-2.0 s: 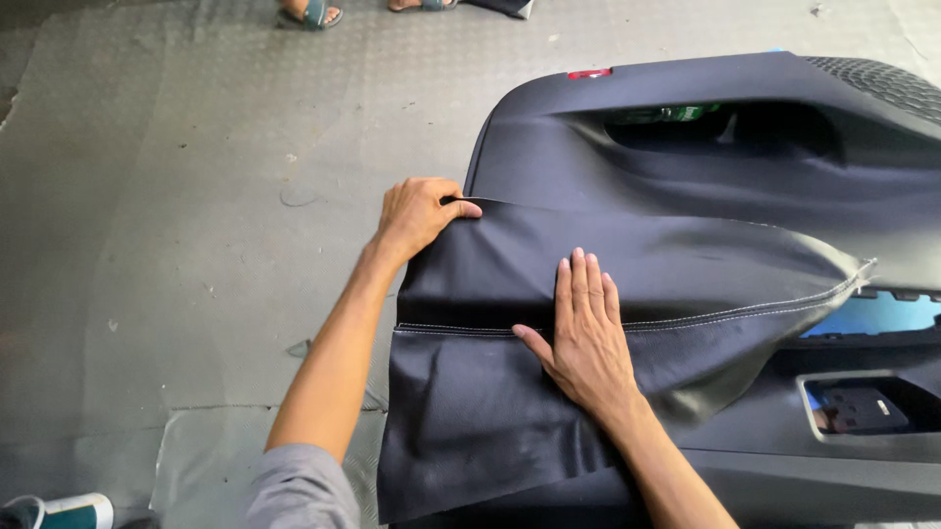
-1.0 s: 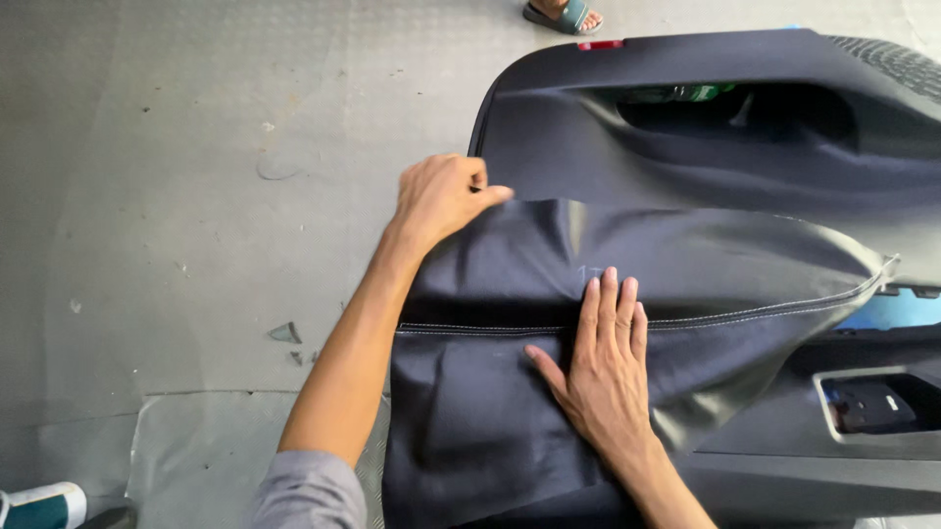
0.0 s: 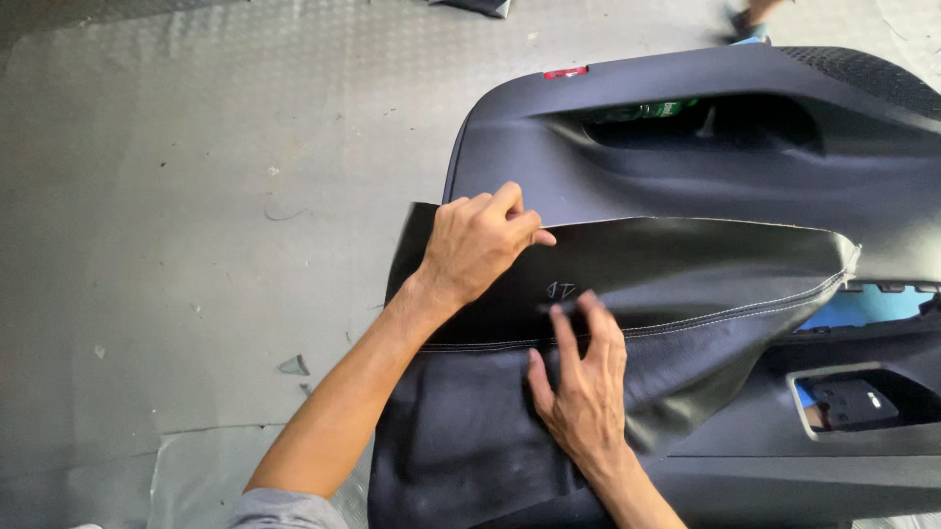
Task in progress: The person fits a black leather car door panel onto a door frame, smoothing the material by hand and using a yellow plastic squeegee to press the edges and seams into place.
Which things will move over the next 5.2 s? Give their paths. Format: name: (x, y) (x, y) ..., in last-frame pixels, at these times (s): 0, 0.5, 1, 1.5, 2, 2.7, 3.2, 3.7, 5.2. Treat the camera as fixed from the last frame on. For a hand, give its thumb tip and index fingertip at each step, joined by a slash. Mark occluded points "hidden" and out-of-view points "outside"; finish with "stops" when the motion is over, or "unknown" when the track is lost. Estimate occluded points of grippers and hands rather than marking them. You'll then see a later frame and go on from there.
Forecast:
left hand: (559, 239)/(521, 233) (543, 226)/(512, 221) (532, 230)/(503, 224) (532, 231)/(506, 225) (529, 228)/(501, 225) (716, 248)/(693, 224) (701, 245)/(666, 231) (658, 228)/(612, 216) (423, 294)/(423, 292)
right hand: (532, 354)/(561, 303) (513, 361)/(536, 301) (568, 331)/(628, 282) (425, 366)/(459, 293) (625, 311)/(685, 255) (657, 311)/(723, 272) (583, 316)/(645, 261) (671, 283)/(744, 251) (487, 328)/(515, 267)

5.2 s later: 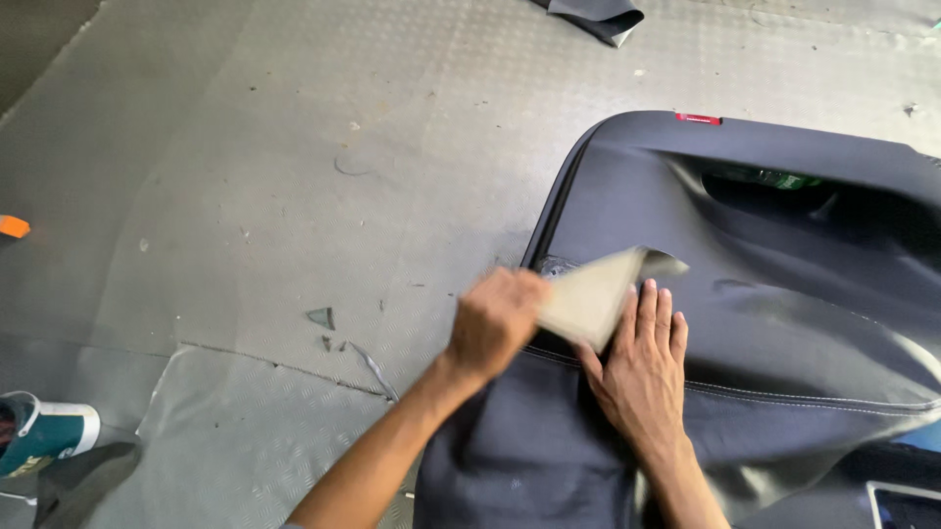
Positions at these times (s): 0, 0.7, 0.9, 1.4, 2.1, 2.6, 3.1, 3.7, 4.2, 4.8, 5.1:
black stitched leather cover: (647, 382) (642, 373) (639, 371) (641, 375) (631, 372) (640, 376) (642, 376) (606, 361) (606, 368) (618, 373) (622, 372)
left hand: (538, 292)/(539, 290) (519, 256)/(512, 256) (513, 252)/(513, 254) (515, 246)/(496, 259) (510, 241)/(491, 253) (514, 239)/(493, 250) (567, 362)/(557, 340) (520, 316)/(501, 297) (503, 329)/(490, 308) (500, 342)/(478, 329) (499, 342)/(477, 335)
right hand: (579, 344)/(627, 295) (510, 319)/(573, 259) (478, 310)/(528, 247) (655, 341)/(735, 306) (559, 348)/(591, 272) (713, 376)/(770, 302) (586, 351)/(610, 277) (569, 360)/(608, 278) stops

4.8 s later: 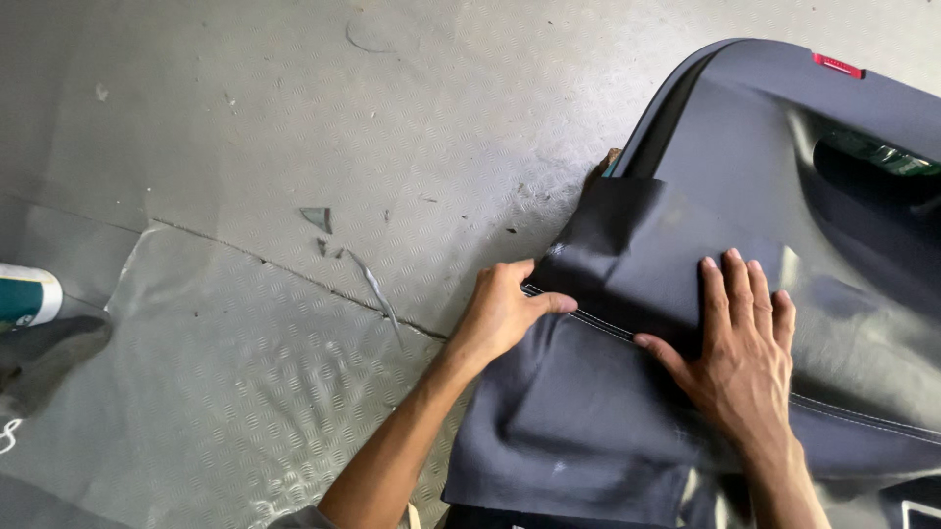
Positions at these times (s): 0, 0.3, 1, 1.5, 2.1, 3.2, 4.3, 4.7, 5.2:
black stitched leather cover: (709, 370) (709, 367) (720, 377) (729, 372) (729, 370) (766, 390) (760, 386) (740, 380) (729, 378)
yellow plastic squeegee: hidden hidden hidden hidden hidden outside hidden hidden (641, 353)
left hand: (570, 305)/(541, 283) (564, 303)/(535, 288) (566, 308)/(553, 279) (571, 307)/(560, 279) (569, 307)/(557, 279) (736, 482)/(762, 432) (769, 506)/(756, 428) (635, 403)/(614, 339) (573, 306)/(530, 262)
right hand: (641, 339)/(715, 262) (641, 334)/(716, 260) (611, 353)/(647, 287) (581, 411)/(647, 343) (688, 455)/(744, 374) outside unknown

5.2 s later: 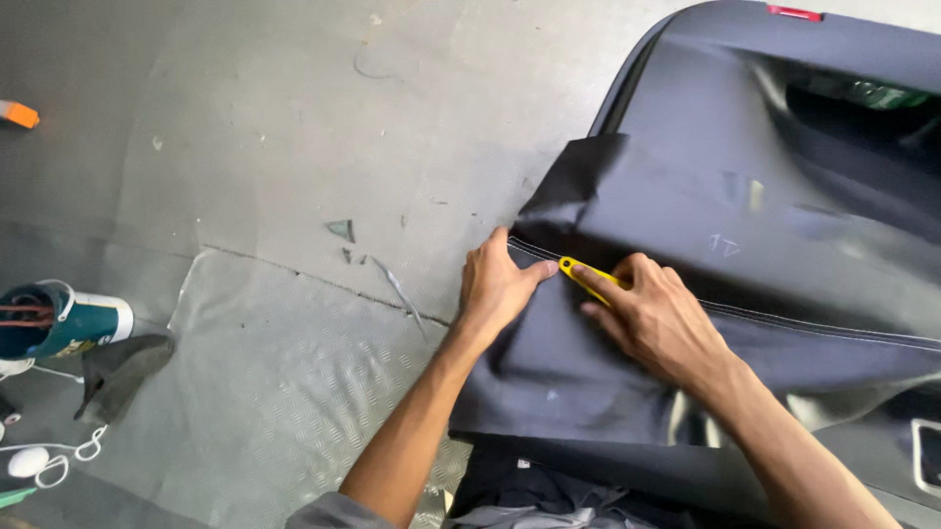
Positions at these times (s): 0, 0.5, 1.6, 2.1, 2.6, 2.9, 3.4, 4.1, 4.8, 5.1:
black stitched leather cover: (700, 304) (699, 298) (699, 301) (700, 300) (701, 302) (708, 298) (698, 295) (707, 297) (736, 302) (736, 303)
yellow plastic squeegee: (593, 279) (585, 264) (621, 285) (693, 303) (758, 320) (788, 324) (844, 326) outside outside outside
left hand: (553, 265)/(511, 232) (527, 294)/(492, 259) (582, 367)/(550, 305) (582, 366)/(555, 305) (582, 366)/(557, 304) (618, 362)/(599, 303) (705, 387)/(688, 310) (714, 395)/(692, 311) (862, 475)/(865, 349) (852, 464)/(873, 354)
right hand: (589, 311)/(574, 264) (595, 303)/(567, 260) (636, 328)/(597, 270) (698, 345)/(653, 286) (755, 364)/(712, 298) (785, 371)/(750, 301) (822, 373)/(781, 300) outside/(917, 321) (925, 410)/outside (919, 409)/outside

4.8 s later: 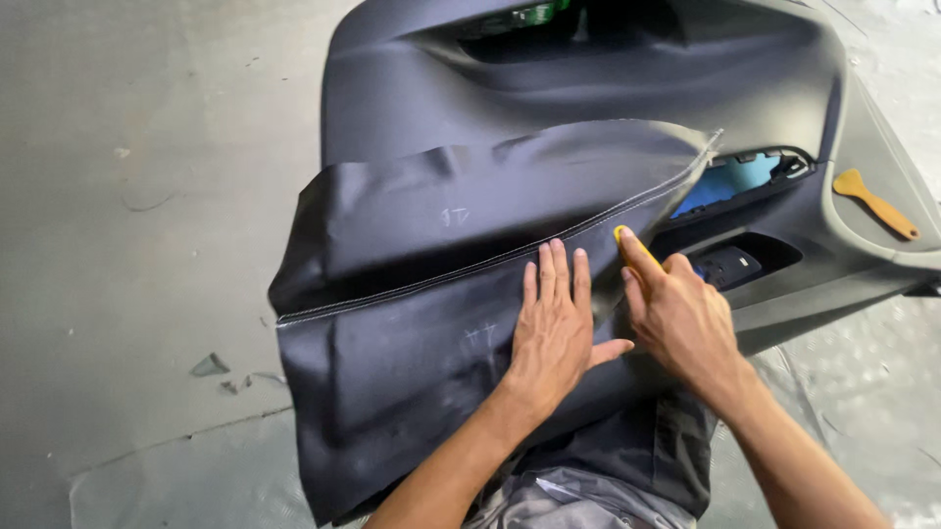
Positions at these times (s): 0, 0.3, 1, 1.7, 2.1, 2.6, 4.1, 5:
black stitched leather cover: (470, 269) (471, 270) (467, 281) (458, 280) (457, 280) (457, 280) (455, 277) (448, 275)
yellow plastic squeegee: (637, 251) (637, 251) (543, 294) (576, 275) (464, 352) (469, 358) (523, 297) (531, 296)
left hand: (625, 348)/(571, 252) (617, 343)/(577, 253) (507, 384)/(467, 313) (501, 451)/(478, 366) (484, 444)/(471, 393) (460, 450)/(463, 412) (537, 382)/(533, 367) (534, 385)/(531, 368)
right hand: (627, 276)/(624, 230) (624, 277)/(626, 234) (546, 315)/(539, 277) (569, 300)/(574, 264) (469, 371)/(468, 332) (483, 384)/(474, 339) (565, 328)/(533, 285) (579, 331)/(547, 292)

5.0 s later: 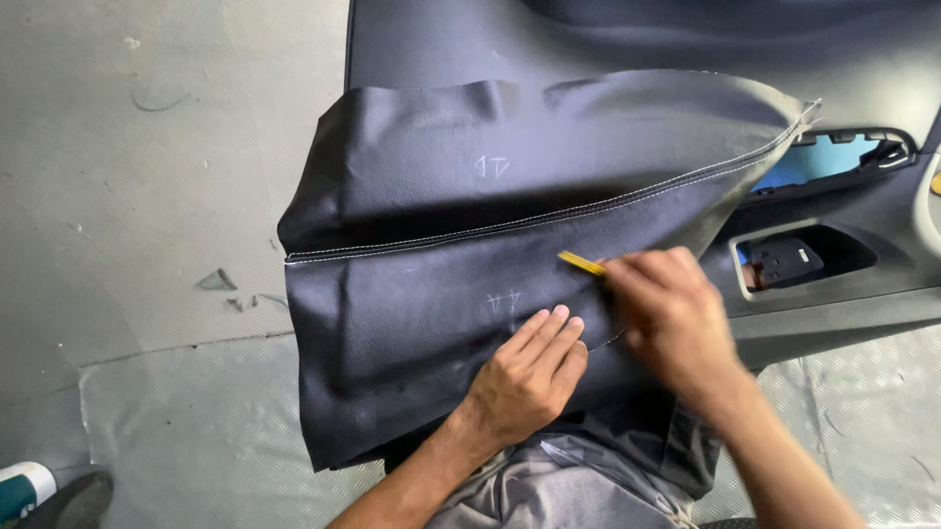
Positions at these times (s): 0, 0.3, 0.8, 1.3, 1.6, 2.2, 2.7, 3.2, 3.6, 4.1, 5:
black stitched leather cover: (497, 229) (498, 233) (495, 233) (494, 235) (493, 236) (485, 244) (485, 244) (497, 238) (486, 242) (494, 240) (496, 235)
yellow plastic squeegee: (587, 266) (598, 271) (712, 212) (721, 201) (598, 244) (412, 274) (524, 259) (402, 313) (552, 276) (597, 320) (562, 305)
left hand: (575, 362)/(574, 344) (573, 367)/(575, 347) (575, 365)/(573, 347) (571, 370)/(573, 350) (560, 385)/(564, 369) (321, 327)/(318, 343) (318, 330)/(323, 352) (320, 332)/(325, 355) (318, 340)/(296, 343) (513, 386)/(511, 363) (516, 391)/(517, 363)
right hand: (634, 311)/(607, 264) (624, 322)/(605, 283) (721, 239)/(719, 216) (731, 231)/(722, 207) (620, 275)/(618, 263) (437, 313)/(426, 307) (513, 300)/(515, 279) (415, 349)/(416, 338) (555, 297)/(560, 274) (592, 317)/(603, 298) (561, 301)/(589, 294)

